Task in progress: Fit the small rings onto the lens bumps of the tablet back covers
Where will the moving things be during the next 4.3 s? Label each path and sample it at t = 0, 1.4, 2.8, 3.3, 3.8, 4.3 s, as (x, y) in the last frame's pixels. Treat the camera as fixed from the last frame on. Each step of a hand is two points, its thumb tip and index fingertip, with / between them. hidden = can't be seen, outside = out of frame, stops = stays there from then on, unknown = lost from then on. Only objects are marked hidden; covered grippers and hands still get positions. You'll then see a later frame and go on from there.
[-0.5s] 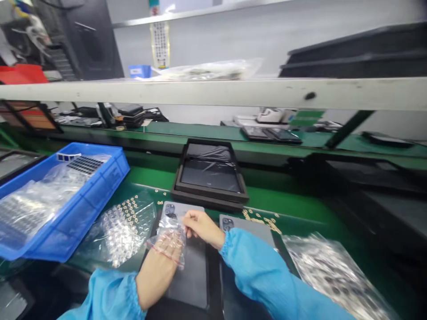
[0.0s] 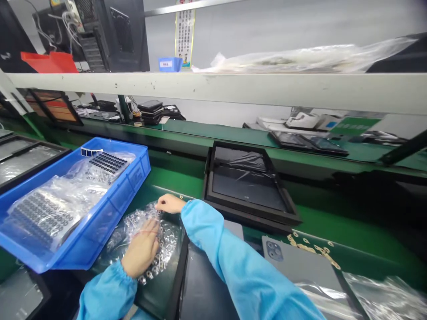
small clear zip bag with red seal: (144, 224) (143, 214) (137, 209) (131, 216) (134, 206) (134, 206)
small dark lens ring: hidden hidden hidden hidden (168, 227) (181, 224)
left hand: (155, 238)/(162, 225) (150, 220)/(148, 211) (146, 207)/(143, 203) (136, 216)/(135, 218) (170, 225)/(165, 236) (202, 221)/(203, 226)
right hand: (155, 202)/(158, 201) (148, 194)/(150, 190) (144, 211)/(143, 202) (145, 209)/(144, 201) (200, 232)/(193, 226) (217, 242)/(211, 240)

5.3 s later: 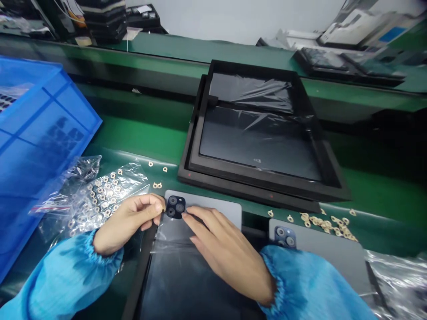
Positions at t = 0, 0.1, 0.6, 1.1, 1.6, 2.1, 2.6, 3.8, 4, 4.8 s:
small dark lens ring: (164, 209) (166, 208) hidden hidden hidden (171, 211) hidden (173, 212) hidden hidden
left hand: (165, 203)/(159, 219) (168, 203)/(162, 217) (180, 209)/(184, 208) (176, 224)/(183, 207) (173, 227)/(183, 207) (160, 216)/(170, 209) (171, 208)/(175, 210) (165, 213)/(173, 210) (175, 217)/(181, 216) (196, 216)/(195, 224)
right hand: (195, 233)/(182, 217) (198, 236)/(186, 222) (203, 237)/(192, 229) (203, 235)/(192, 230) (204, 235)/(192, 231) (204, 235)/(193, 231) (204, 234)/(193, 230) (198, 226)/(191, 219) (209, 223)/(198, 220) (209, 239)/(197, 227)

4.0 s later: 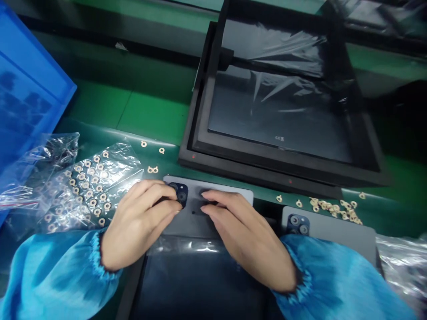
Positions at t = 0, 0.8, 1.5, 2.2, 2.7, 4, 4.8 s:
small clear zip bag with red seal: (40, 172) (40, 172) (40, 172) (40, 172) (40, 172) (37, 172) (9, 205)
left hand: (174, 209)/(181, 207) (200, 208)/(197, 216) (161, 195)/(164, 199) (153, 211)/(164, 179) (16, 237)/(12, 219) (64, 167)/(66, 168) (31, 222)/(34, 214)
right hand: (216, 215)/(202, 211) (214, 232)/(200, 218) (194, 220)/(185, 201) (184, 223)/(177, 201) (183, 221)/(169, 203) (180, 224)/(173, 208) (197, 241)/(184, 226)

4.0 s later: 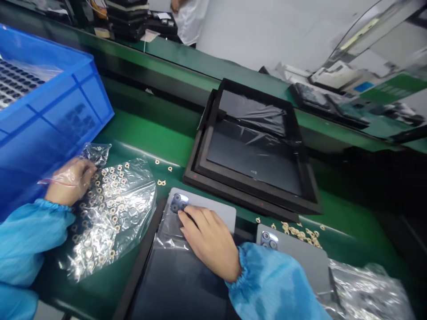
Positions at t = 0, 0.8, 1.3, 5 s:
small clear zip bag with red seal: (77, 169) (64, 190) hidden (45, 217)
left hand: (96, 169)/(95, 169) (70, 205)/(72, 200) (251, 273)/(222, 285) unknown
right hand: (183, 225)/(178, 212) (195, 239)/(186, 226) (315, 316)/(294, 291) (298, 312)/(284, 292)

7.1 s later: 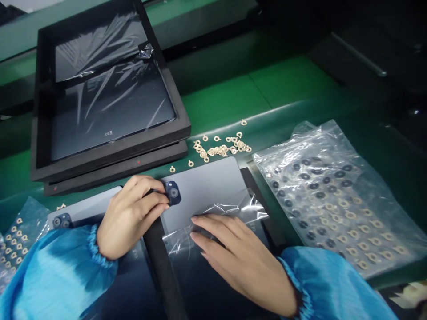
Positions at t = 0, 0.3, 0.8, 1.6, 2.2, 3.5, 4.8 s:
left hand: (166, 203)/(169, 201) (162, 203)/(164, 203) (158, 203)/(165, 201) (165, 230)/(169, 201) (168, 235)/(170, 203) outside unknown
right hand: (206, 244)/(192, 237) (206, 244)/(192, 236) (206, 243)/(193, 236) (206, 244)/(192, 236) (206, 243)/(192, 236) (127, 309)/(124, 284) (83, 242)/(77, 228)

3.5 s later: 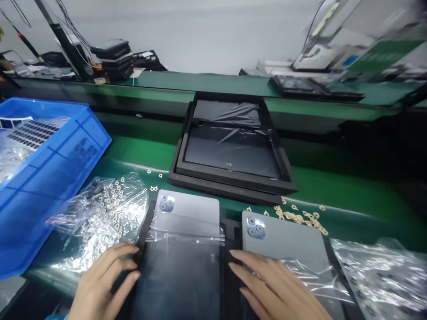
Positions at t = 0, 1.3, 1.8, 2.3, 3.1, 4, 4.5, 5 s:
right hand: (252, 286)/(231, 269) (170, 218)/(171, 204) (171, 215)/(172, 205) (174, 216)/(174, 204) (121, 207)/(120, 211) (123, 208)/(122, 210) (120, 211)/(120, 210) (135, 204)/(133, 195)

